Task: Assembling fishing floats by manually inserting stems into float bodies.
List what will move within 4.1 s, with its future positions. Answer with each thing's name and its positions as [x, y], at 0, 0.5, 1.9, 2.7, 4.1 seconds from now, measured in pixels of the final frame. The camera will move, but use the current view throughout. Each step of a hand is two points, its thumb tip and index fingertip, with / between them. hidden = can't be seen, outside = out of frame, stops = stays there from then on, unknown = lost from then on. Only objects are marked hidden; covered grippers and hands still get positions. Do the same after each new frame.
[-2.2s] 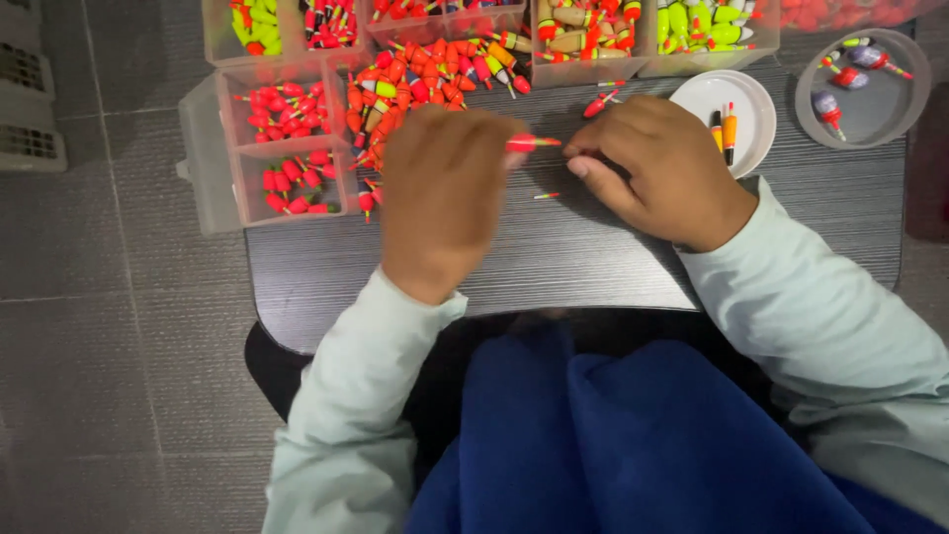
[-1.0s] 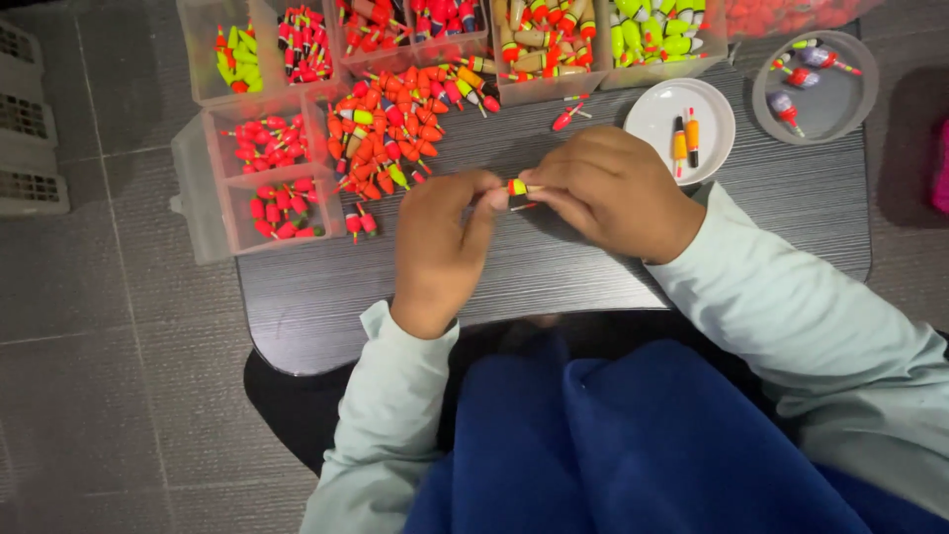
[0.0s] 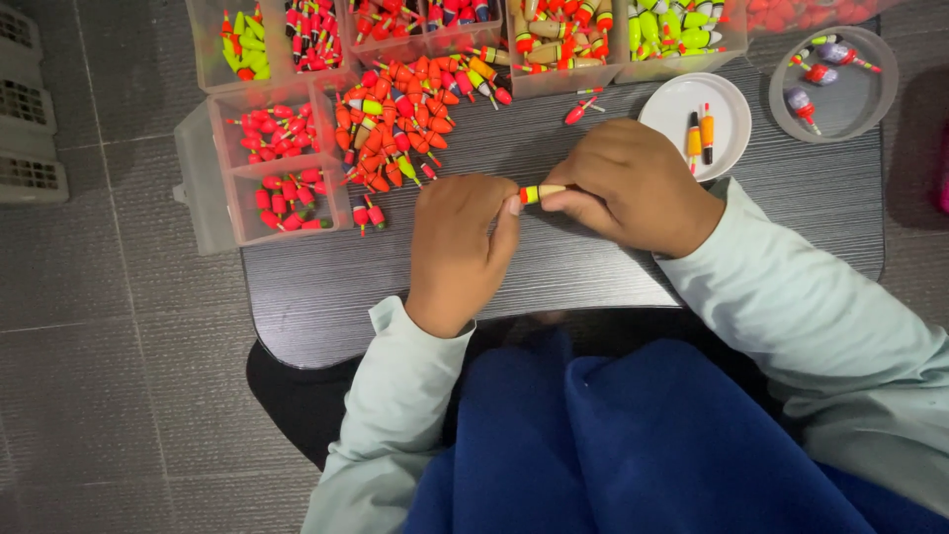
left hand: [514, 195]/[520, 203] [511, 195]/[517, 198] [523, 159]/[521, 138] [530, 173]/[526, 157] [528, 174]/[527, 157]
right hand: [540, 201]/[547, 182] [540, 198]/[541, 178] [549, 151]/[544, 143] [539, 176]/[543, 171] [543, 174]/[540, 165]

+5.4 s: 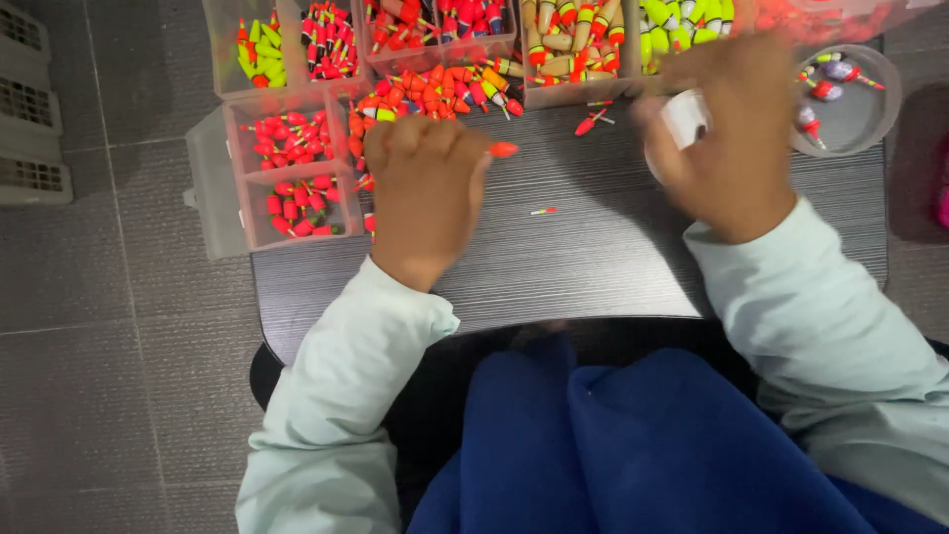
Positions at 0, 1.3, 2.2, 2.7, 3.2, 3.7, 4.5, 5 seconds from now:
orange float: [503, 150] [555, 183] [558, 179] [560, 180] hidden hidden hidden hidden
pink-red float: [586, 126] [586, 126] [586, 126] [586, 126] [586, 126] [579, 136] [556, 177] [552, 185]
left hand: [486, 155]/[482, 154] [534, 183]/[533, 188] [534, 182]/[535, 182] [535, 182]/[537, 182] [525, 178]/[528, 176] [527, 182]/[530, 167] [534, 189]/[535, 162] [538, 189]/[536, 180]
right hand: [644, 96]/[658, 83] [545, 204]/[552, 167] [551, 191]/[557, 172] [550, 192]/[555, 170] unknown

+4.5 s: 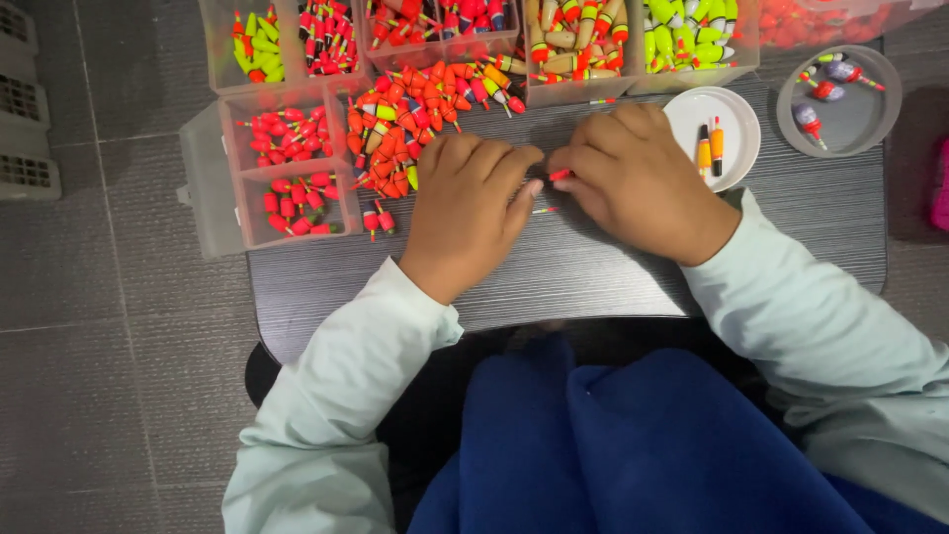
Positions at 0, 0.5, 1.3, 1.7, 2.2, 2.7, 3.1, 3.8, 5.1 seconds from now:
red and dark green float: [387, 221] [387, 221] [387, 221] [387, 221] [387, 221] [401, 223] [522, 208] [534, 205] [533, 211]
left hand: [538, 187]/[538, 160] [543, 187]/[540, 177] [543, 186]/[540, 183] [543, 186]/[539, 182] [293, 167]/[259, 141] [408, 225]/[382, 221] [531, 212]/[513, 195] [540, 213]/[530, 188] [541, 216]/[539, 197]
right hand: [559, 181]/[555, 168] [550, 188]/[557, 175] [552, 196]/[555, 166] [553, 193]/[558, 174] [565, 187]/[560, 161] [559, 192]/[559, 167] [542, 215]/[536, 186] [552, 208]/[551, 199] [550, 213]/[547, 203]

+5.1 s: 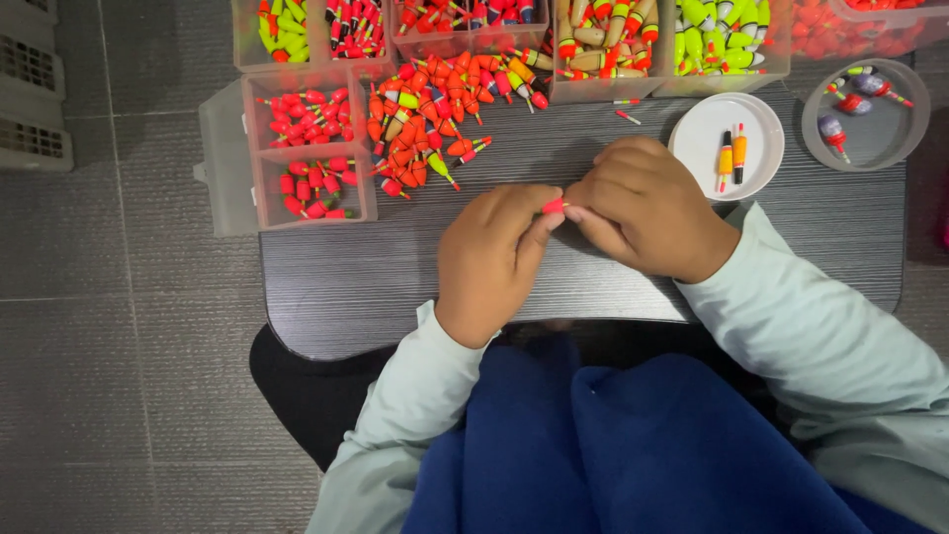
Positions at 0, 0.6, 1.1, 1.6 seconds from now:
left hand: [560, 211]/[559, 193] [561, 215]/[555, 188] [328, 187]/[314, 167] [361, 196]/[387, 199]

